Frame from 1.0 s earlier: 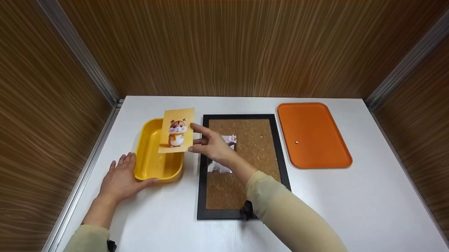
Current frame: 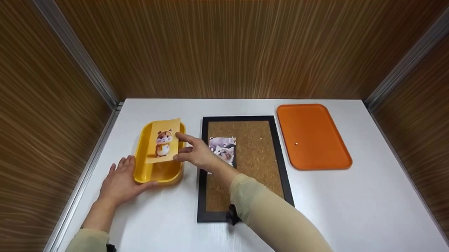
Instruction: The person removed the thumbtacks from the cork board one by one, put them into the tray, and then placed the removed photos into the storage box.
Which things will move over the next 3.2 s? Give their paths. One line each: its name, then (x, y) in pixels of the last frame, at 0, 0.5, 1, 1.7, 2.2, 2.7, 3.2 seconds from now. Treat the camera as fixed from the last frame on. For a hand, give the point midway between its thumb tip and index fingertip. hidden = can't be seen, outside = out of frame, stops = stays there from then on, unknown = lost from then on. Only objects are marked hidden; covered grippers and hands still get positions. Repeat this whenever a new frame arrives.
yellow hamster photo: (163, 141) (161, 143) (161, 145) (160, 148) (160, 150) (163, 151) (166, 153)
right hand: (178, 143) (175, 145) (174, 146) stops

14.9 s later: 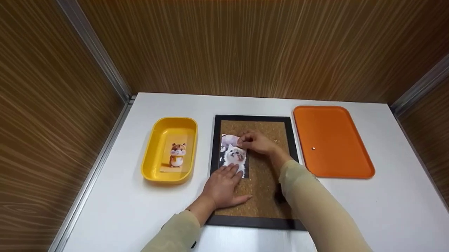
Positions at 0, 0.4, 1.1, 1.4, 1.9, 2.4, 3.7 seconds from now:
small metal thumbtack: (239, 144) (239, 143) (240, 143) (240, 142) (242, 138) (247, 135) (272, 126)
right hand: (242, 143) (243, 142) (244, 142) (244, 140) (246, 136) (251, 132) (277, 123)

